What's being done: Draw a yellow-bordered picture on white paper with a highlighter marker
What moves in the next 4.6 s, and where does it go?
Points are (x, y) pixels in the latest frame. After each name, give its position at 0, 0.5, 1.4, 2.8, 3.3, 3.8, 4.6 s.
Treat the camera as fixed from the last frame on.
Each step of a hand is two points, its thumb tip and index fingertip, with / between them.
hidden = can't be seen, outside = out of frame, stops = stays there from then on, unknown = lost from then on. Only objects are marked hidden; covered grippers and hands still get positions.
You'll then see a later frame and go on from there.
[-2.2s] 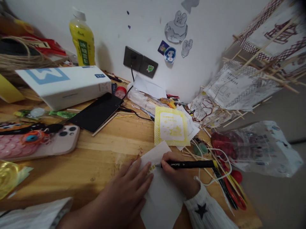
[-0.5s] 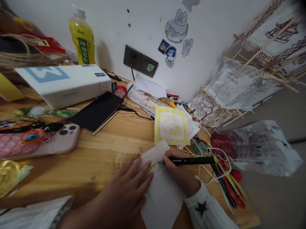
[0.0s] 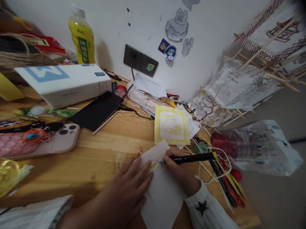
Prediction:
black highlighter marker with yellow end: (188, 158) (203, 158) (181, 166) (181, 167) (183, 167) (182, 166) (183, 164)
white paper sheet with yellow writing: (161, 186) (160, 180) (155, 182) stops
left hand: (150, 198)/(153, 177) (146, 189)/(150, 175) (153, 207)/(154, 195) (153, 216)/(154, 195) (152, 215)/(154, 197) (151, 216)/(154, 198) (150, 214)/(154, 197)
right hand: (166, 157)/(167, 164) (179, 144)/(177, 146) (156, 166)/(154, 169) (157, 167)/(158, 174) (159, 166)/(161, 172) stops

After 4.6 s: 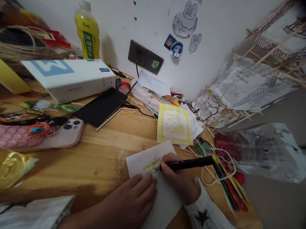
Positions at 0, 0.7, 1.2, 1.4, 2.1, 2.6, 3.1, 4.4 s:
black highlighter marker with yellow end: (185, 164) (189, 162) (188, 165) (187, 164) (189, 164) (188, 163) (191, 162) (192, 160)
right hand: (162, 163)/(164, 171) (165, 162)/(165, 168) (164, 163)/(164, 169) (164, 163)/(165, 169) (164, 163)/(165, 169) (164, 163)/(165, 169) (167, 160)/(168, 167) (169, 159)/(170, 165)

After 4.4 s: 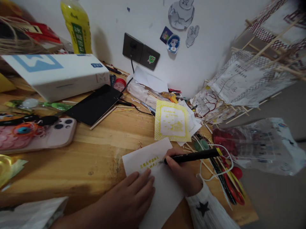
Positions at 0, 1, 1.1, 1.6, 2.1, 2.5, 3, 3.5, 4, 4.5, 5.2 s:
left hand: (147, 212)/(154, 195) (152, 211)/(155, 191) (151, 210)/(155, 191) (151, 211)/(155, 193) (149, 210)/(154, 193) (146, 210)/(155, 194) (149, 208)/(155, 194) (148, 209)/(155, 193) (148, 210)/(154, 195) (147, 210)/(154, 196) (141, 205)/(155, 196)

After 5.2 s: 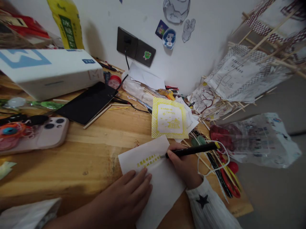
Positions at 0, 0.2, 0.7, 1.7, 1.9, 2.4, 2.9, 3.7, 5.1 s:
black highlighter marker with yellow end: (190, 151) (190, 151) (190, 150) (201, 154) (196, 155) (179, 164) (185, 161) hidden (171, 149)
white paper sheet with yellow writing: (151, 176) (151, 176) (151, 176) (152, 174) (151, 171) (141, 170) (143, 162) (146, 162) (150, 153)
left hand: (138, 203)/(153, 193) (137, 204)/(153, 192) (136, 204)/(150, 194) (141, 189)/(145, 184) (132, 160)/(134, 150) (124, 145)/(124, 147) (124, 133)/(122, 122) (134, 156)/(137, 150) (144, 207)/(157, 174)
right hand: (168, 151)/(168, 155) (169, 149)/(168, 154) (169, 151)/(169, 155) (179, 140)/(175, 140) (180, 139)/(176, 135) (170, 148)/(168, 140) (170, 150)/(173, 141) unknown

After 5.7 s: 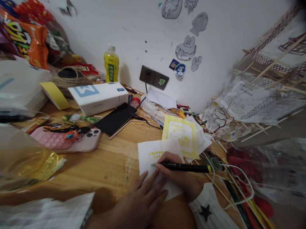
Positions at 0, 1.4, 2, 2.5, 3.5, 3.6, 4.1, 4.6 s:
black highlighter marker with yellow end: (182, 167) (185, 164) (196, 161) (193, 160) (188, 164) (188, 164) (188, 163) (189, 162)
white paper sheet with yellow writing: (161, 169) (161, 169) (155, 171) (149, 172) stops
left hand: outside/(168, 194) outside/(167, 194) (151, 226)/(165, 198) (150, 226)/(165, 197) (147, 226)/(165, 196) stops
right hand: (157, 164)/(159, 167) (163, 160)/(166, 166) (173, 151)/(174, 154) (169, 153)/(171, 157) (164, 158)/(166, 162) (164, 158)/(166, 162) (166, 158)/(168, 163) (168, 158)/(170, 162)

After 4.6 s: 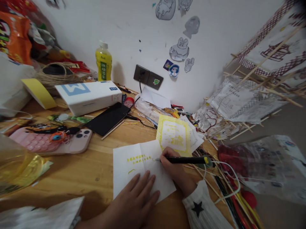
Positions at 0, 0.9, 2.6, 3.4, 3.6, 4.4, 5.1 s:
black highlighter marker with yellow end: (182, 160) (181, 163) hidden (178, 166) stops
left hand: (141, 224)/(159, 195) (139, 225)/(158, 195) (146, 223)/(156, 195) (152, 228)/(156, 195) (145, 223)/(156, 196) (145, 223)/(156, 195) (141, 224)/(157, 196)

